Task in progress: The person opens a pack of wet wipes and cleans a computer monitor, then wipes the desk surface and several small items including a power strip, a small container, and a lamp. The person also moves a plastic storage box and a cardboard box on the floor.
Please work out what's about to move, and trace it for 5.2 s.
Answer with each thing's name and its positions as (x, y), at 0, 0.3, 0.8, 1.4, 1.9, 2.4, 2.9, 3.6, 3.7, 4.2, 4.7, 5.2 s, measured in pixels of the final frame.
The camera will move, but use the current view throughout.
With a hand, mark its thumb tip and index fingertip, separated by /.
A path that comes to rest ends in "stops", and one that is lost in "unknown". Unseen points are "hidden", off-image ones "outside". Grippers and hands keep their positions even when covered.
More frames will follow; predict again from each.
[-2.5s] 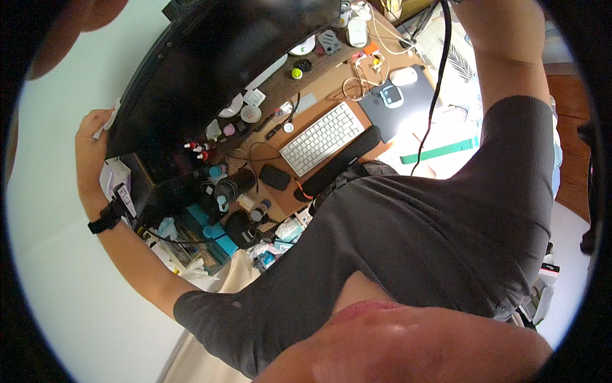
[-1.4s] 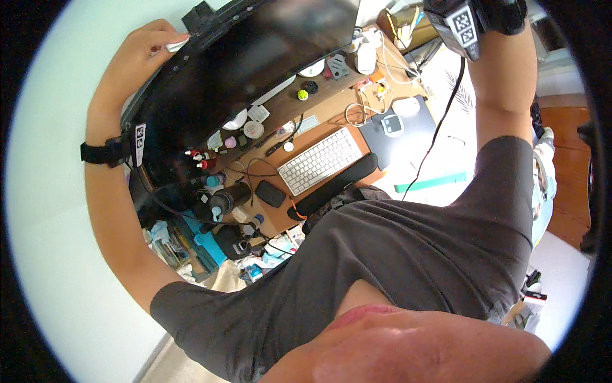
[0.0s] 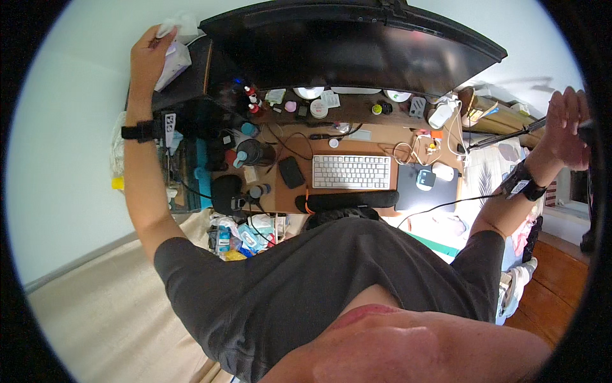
white wet wipe: (179, 26) (170, 47) (190, 85) (203, 70) (215, 34) (193, 82) (198, 72) (204, 59) (203, 47) (203, 69) (170, 88) (176, 89)
left hand: (173, 32)/(175, 27) (155, 59)/(153, 48) (181, 92)/(182, 84) (224, 86)/(209, 70) (233, 44)/(216, 33) (219, 98)/(197, 84) (204, 70)/(185, 60) (229, 73)/(208, 56) (227, 60)/(209, 45) (226, 90)/(208, 70) (192, 91)/(172, 85) (193, 96)/(180, 87)

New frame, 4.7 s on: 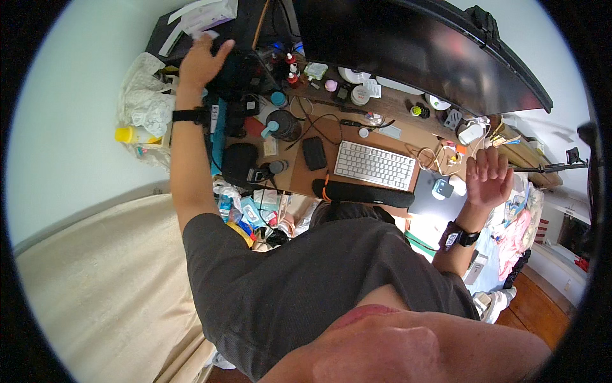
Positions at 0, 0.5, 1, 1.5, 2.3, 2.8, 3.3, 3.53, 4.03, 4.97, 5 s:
white wet wipe: (206, 35) (213, 38) (208, 36) (205, 34) (207, 24) (207, 28) (207, 33) (181, 42) (160, 38) outside outside
purple and white wipes pack: (208, 13) (208, 13) (208, 13) (211, 9) outside outside outside (297, 46) stops
white power strip: (171, 40) (171, 40) (171, 40) (171, 40) (171, 40) (171, 40) (171, 40) (169, 45) (175, 17) (199, 41) (197, 42)
left hand: (232, 44)/(207, 33) (232, 50)/(217, 37) (223, 51)/(215, 39) (216, 44)/(209, 33) (228, 33)/(212, 27) (272, 33)/(264, 17) (225, 45)/(215, 34) (205, 48)/(194, 39) (178, 44)/(176, 42) (227, 10)/(234, 2) (226, 11)/(234, 3)
right hand: (513, 171)/(501, 180) (370, 137)/(361, 124) (225, 55)/(216, 37) (224, 18)/(224, 15) (263, 5)/outside (261, 6)/outside (224, 5)/outside (189, 35)/(173, 31) (195, 15)/(182, 7) (214, 47)/(208, 36) (214, 47)/(209, 36)

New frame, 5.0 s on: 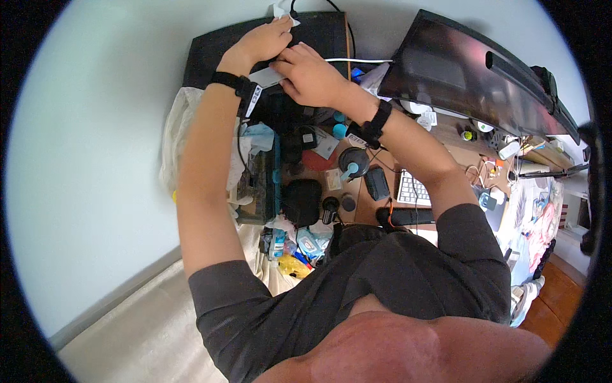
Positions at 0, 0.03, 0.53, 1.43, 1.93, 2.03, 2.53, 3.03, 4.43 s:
white wet wipe: (284, 14) (283, 18) (199, 75) (195, 51) (239, 58) (251, 46) (301, 23) (316, 19) (282, 69)
white power strip: (269, 76) (267, 77) (280, 52) (269, 63) (280, 98) (289, 100) (314, 97) (314, 91) (292, 39)
left hand: (285, 34)/(288, 25) (283, 36)/(287, 26) (217, 93)/(213, 91) (211, 63)/(206, 62) (244, 76)/(245, 64) (256, 66)/(258, 51) (296, 36)/(303, 25) (307, 33)/(310, 22) (307, 94)/(286, 73)
right hand: (285, 83)/(274, 68) (285, 83)/(275, 68) (294, 62)/(291, 41) (287, 71)/(276, 53) (302, 95)/(280, 81) (313, 100)/(292, 85) (337, 96)/(319, 80) (333, 93)/(321, 78) (309, 39)/(308, 34)

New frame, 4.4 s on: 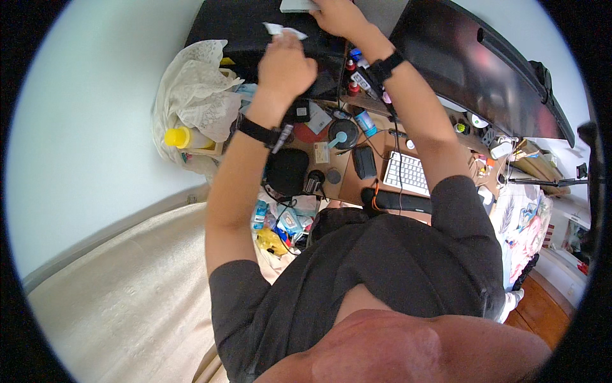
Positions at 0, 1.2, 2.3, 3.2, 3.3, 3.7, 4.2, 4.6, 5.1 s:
white wet wipe: (285, 32) (319, 32) (391, 110) (422, 144) (423, 142) (417, 144) (402, 149) (396, 152) (267, 31)
white power strip: (298, 5) (262, 8) stops
small container with teal lid: (365, 123) (365, 123) (396, 131) (429, 158) (429, 158) (410, 170) (423, 145) (418, 141) (287, 25)
left hand: (305, 57)/(288, 36) (337, 57)/(331, 34) (383, 121)/(392, 111) (416, 166)/(426, 151) (417, 167)/(429, 152) (409, 162)/(415, 148) (402, 163)/(402, 152) (395, 144)/(395, 133) (301, 26)/(267, 18)
right hand: (315, 8)/(314, 3) (380, 125)/(382, 120) (395, 144)/(408, 125) (420, 168)/(428, 140) (419, 166)/(425, 139) (412, 158)/(398, 151) (418, 145)/(425, 130) (407, 147)/(420, 125) (380, 130)/(400, 97)

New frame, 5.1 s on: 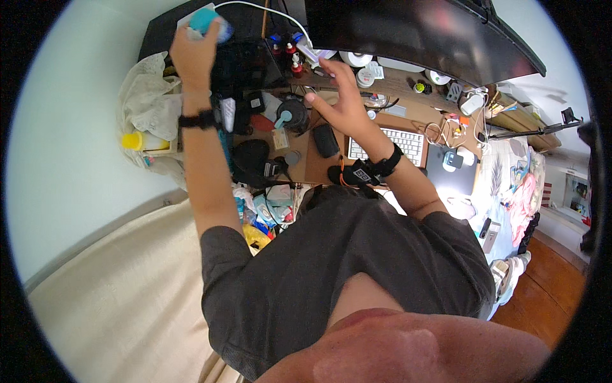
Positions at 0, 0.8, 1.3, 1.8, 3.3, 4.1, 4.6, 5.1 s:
white wet wipe: (194, 34) (240, 31) (268, 32) hidden (312, 116) (309, 72) (386, 89) (365, 66)
purple and white wipes pack: (317, 53) (317, 53) (317, 53) (317, 53) (339, 100) (208, 6) stops
small container with teal lid: (209, 25) (177, 23) stops
left hand: (221, 23)/(194, 24) (220, 1)/outside (281, 29)/(269, 28) (319, 62)/(296, 47) (333, 109)/(322, 103) (312, 66)/(309, 58) (346, 84)/(334, 70) (343, 69)/(336, 56)
right hand: (309, 97)/(322, 60) (335, 104)/(340, 87) (346, 111)/(347, 101) (357, 126)/(357, 117) (347, 108)/(341, 92) (364, 110)/(356, 100) (383, 93)/(388, 86) (364, 71)/(365, 62)

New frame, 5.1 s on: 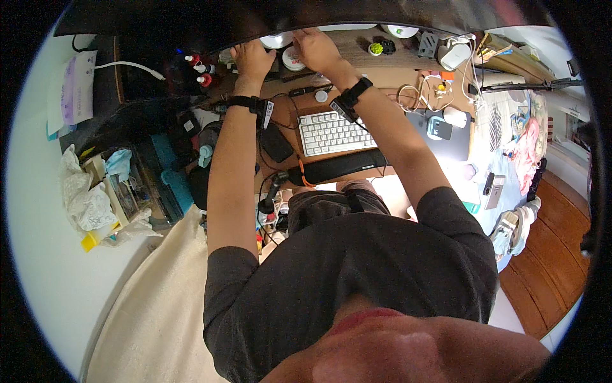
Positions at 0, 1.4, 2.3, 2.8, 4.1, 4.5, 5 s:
white wet wipe: (297, 39) (303, 38) (283, 52) hidden (302, 37) (291, 45) (291, 58)
round white lamp: (276, 40) (282, 40) (273, 43) (262, 46) (278, 44) stops
left hand: (273, 50)/(260, 37) (287, 46)/(276, 28) (282, 54)/(257, 32) (278, 49)/(253, 32) (288, 58)/(261, 33) stops
right hand: (297, 46)/(295, 34) (296, 62)/(294, 41) (291, 62)/(280, 51) (267, 57)/(263, 40) (299, 52)/(289, 39) (290, 61)/(285, 50) (306, 59)/(300, 49)

